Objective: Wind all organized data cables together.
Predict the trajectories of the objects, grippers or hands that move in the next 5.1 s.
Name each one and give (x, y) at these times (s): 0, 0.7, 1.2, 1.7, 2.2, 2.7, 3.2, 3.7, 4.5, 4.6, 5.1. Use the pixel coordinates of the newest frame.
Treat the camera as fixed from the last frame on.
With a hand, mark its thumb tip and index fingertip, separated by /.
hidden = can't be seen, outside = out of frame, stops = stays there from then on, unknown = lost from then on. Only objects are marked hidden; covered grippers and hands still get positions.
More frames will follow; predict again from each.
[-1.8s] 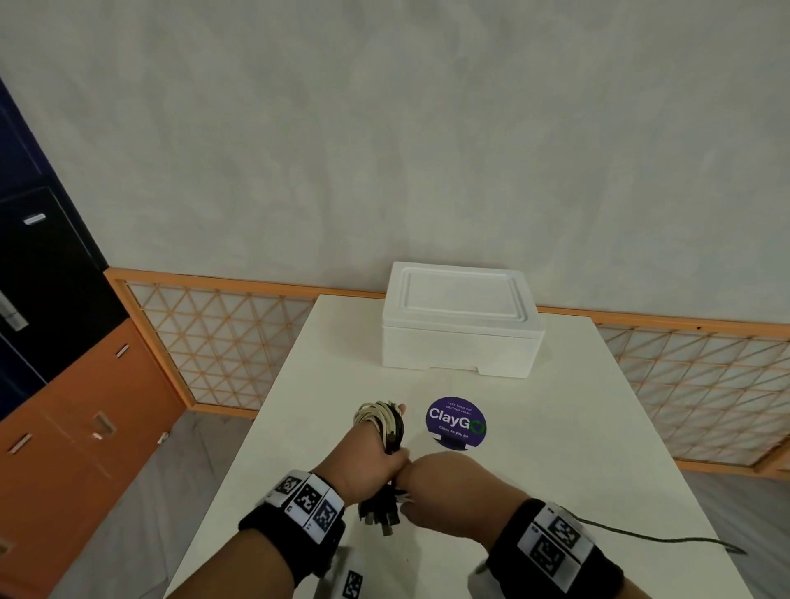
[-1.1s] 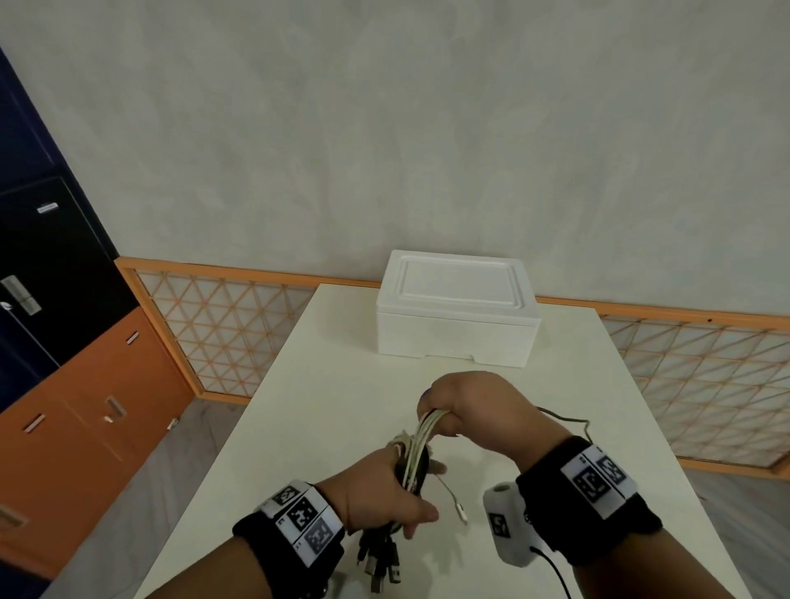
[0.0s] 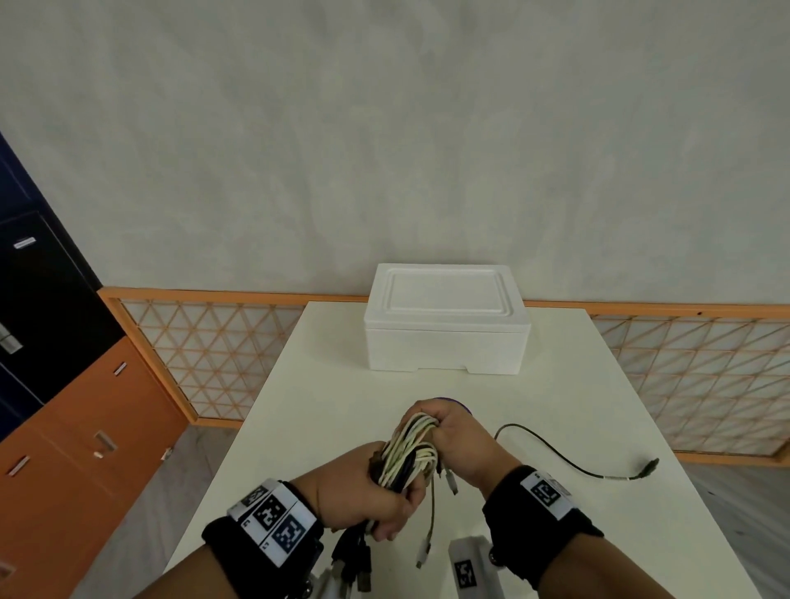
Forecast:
bundle of black and white data cables: (400, 467) (397, 443) (396, 443) (397, 443) (400, 445) (391, 435) (403, 492) (409, 461) (373, 439) (375, 449) (396, 481)
left hand: (405, 508)/(409, 511) (421, 450)/(433, 454) (405, 418)/(426, 392) (396, 405)/(409, 392) (414, 421)/(415, 393) (414, 430)/(406, 448) (440, 465)/(442, 471) (424, 479)/(439, 478) (410, 433)/(407, 402) (413, 432)/(408, 409) (424, 502)/(424, 497)

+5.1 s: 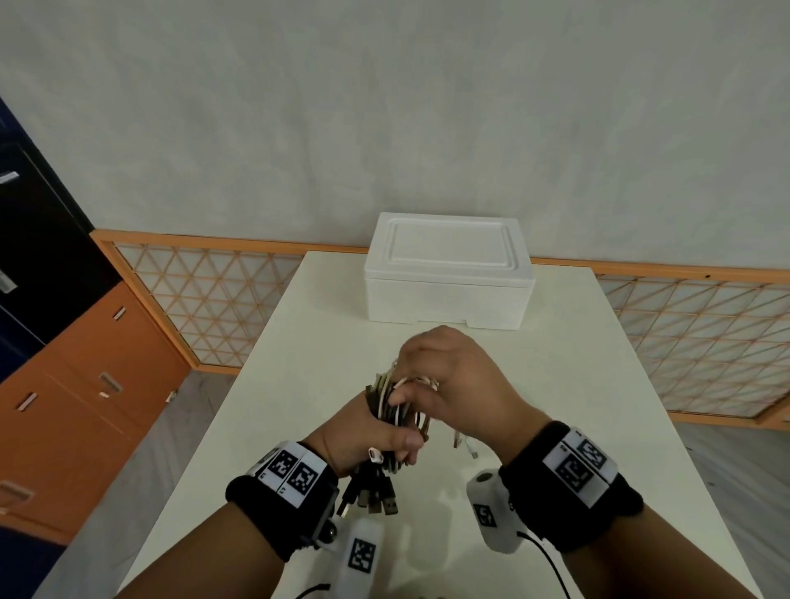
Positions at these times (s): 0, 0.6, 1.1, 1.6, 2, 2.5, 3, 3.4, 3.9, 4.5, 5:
bundle of black and white data cables: (393, 422) (388, 409) (406, 413) (398, 419) (392, 412) (389, 414) (362, 392) (367, 375) (350, 372) (358, 388) (358, 387)
left hand: (419, 444)/(420, 438) (408, 429)/(418, 427) (416, 407)/(425, 382) (398, 410)/(414, 407) (386, 404)/(386, 403) (384, 412)/(397, 395) (353, 392)/(353, 391) (371, 377)/(383, 367) (342, 369)/(355, 366) (352, 375)/(361, 365) (361, 382)/(374, 366)
right hand: (389, 391)/(394, 385) (381, 367)/(387, 376) (381, 362)/(427, 380) (397, 343)/(410, 391) (401, 345)/(382, 375) (392, 411)/(380, 392) (367, 391)/(367, 381) (376, 376)/(373, 362) (374, 352)/(425, 301) (359, 371)/(367, 358) (358, 380)/(365, 372)

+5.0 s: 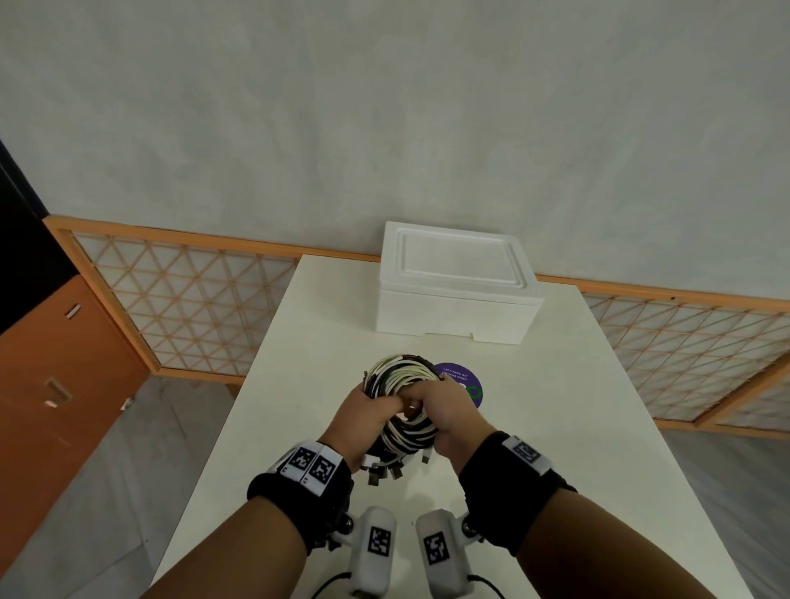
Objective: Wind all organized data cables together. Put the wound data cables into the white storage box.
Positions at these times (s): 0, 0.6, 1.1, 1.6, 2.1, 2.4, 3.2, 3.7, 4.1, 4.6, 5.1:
bundle of black and white data cables: (401, 408) (394, 404) (351, 423) (330, 442) (399, 363) (445, 334) (434, 317) (421, 344) (424, 353) (428, 364) (427, 334)
white storage box drawer: (456, 316) (456, 316) (456, 316) (463, 321) (468, 351) stops
left hand: (409, 404)/(418, 386) (396, 415)/(411, 413) (347, 420)/(364, 433) (328, 442)/(324, 450) (395, 365)/(406, 359) (441, 335)/(454, 320) (421, 336)/(410, 315) (414, 354)/(410, 327) (413, 347)/(411, 318) (419, 359)/(416, 331) (376, 377)/(368, 364)
right hand: (398, 400)/(404, 392) (392, 392)/(387, 380) (455, 349)/(444, 348) (445, 323)/(443, 322) (468, 358)/(476, 338) (444, 328)/(436, 297) (436, 299)/(435, 290) (422, 332)/(419, 329) (419, 328)/(426, 336) (405, 370)/(392, 342) (504, 292)/(504, 295)

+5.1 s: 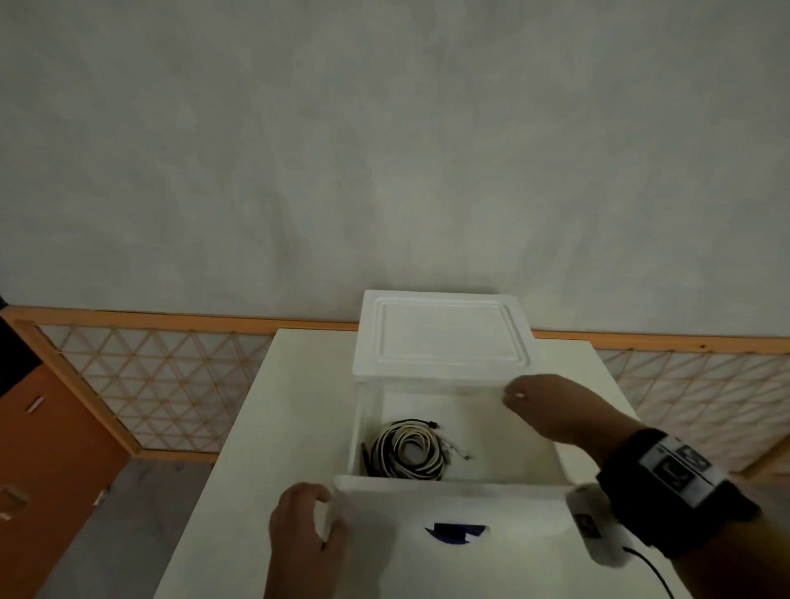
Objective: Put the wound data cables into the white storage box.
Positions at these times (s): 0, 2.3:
white storage box drawer: (463, 463) (444, 400)
left hand: (342, 524)/(334, 499) (379, 407)/(371, 397)
right hand: (500, 392)/(502, 391) (529, 356)/(518, 381)

